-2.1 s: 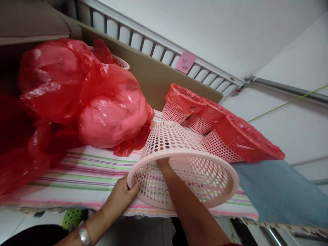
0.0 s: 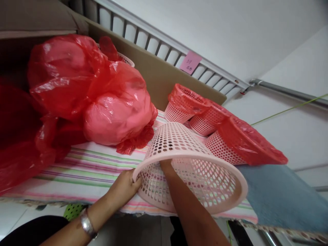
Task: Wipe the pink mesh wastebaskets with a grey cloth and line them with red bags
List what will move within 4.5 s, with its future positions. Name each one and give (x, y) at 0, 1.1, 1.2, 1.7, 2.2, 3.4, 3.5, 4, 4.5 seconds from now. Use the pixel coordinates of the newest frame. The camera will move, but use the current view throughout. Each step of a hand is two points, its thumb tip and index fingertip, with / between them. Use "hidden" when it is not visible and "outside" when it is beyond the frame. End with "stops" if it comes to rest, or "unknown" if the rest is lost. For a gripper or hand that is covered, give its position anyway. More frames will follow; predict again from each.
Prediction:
pink mesh wastebasket: (187, 167) (188, 166) (186, 168) (187, 174) (191, 169) (189, 169) (189, 170) (194, 177) (185, 169)
left hand: (143, 178)/(145, 181) (145, 176)/(146, 179) (147, 181)/(146, 187) (152, 188)/(150, 197) (146, 177)/(147, 182) (151, 185)/(149, 190) (151, 186)/(148, 196) (148, 187)/(148, 195) (148, 182)/(147, 184)

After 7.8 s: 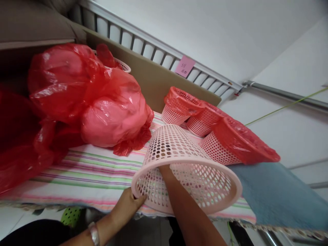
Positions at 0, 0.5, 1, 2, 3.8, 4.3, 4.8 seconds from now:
pink mesh wastebasket: (183, 169) (184, 175) (187, 170) (202, 213) outside outside outside
grey cloth: hidden (151, 190) (160, 203) outside (166, 175) (157, 173) (154, 169)
left hand: (148, 191)/(149, 189) (146, 184)/(148, 187) (147, 182)/(149, 187) (153, 218)/(145, 222) (268, 241)/(259, 202) (262, 234)/(256, 202) (236, 219)/(239, 197)

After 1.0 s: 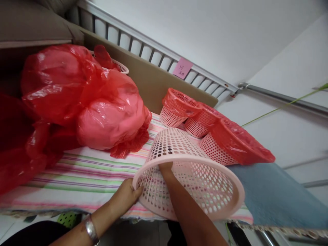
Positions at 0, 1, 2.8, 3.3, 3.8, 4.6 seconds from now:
pink mesh wastebasket: (186, 174) (200, 218) outside outside outside outside
grey cloth: (158, 208) outside (165, 179) (155, 177) (152, 172) (142, 190)
left hand: (145, 186)/(147, 192) (151, 226)/(142, 230) outside/(257, 208) (260, 242)/(254, 208) (234, 226)/(237, 203) (226, 233)/(227, 201)
right hand: (160, 153)/(159, 150) outside/(192, 226) (172, 184)/(171, 175) (163, 168)/(160, 161) (156, 169)/(153, 163) (141, 202)/(139, 188)

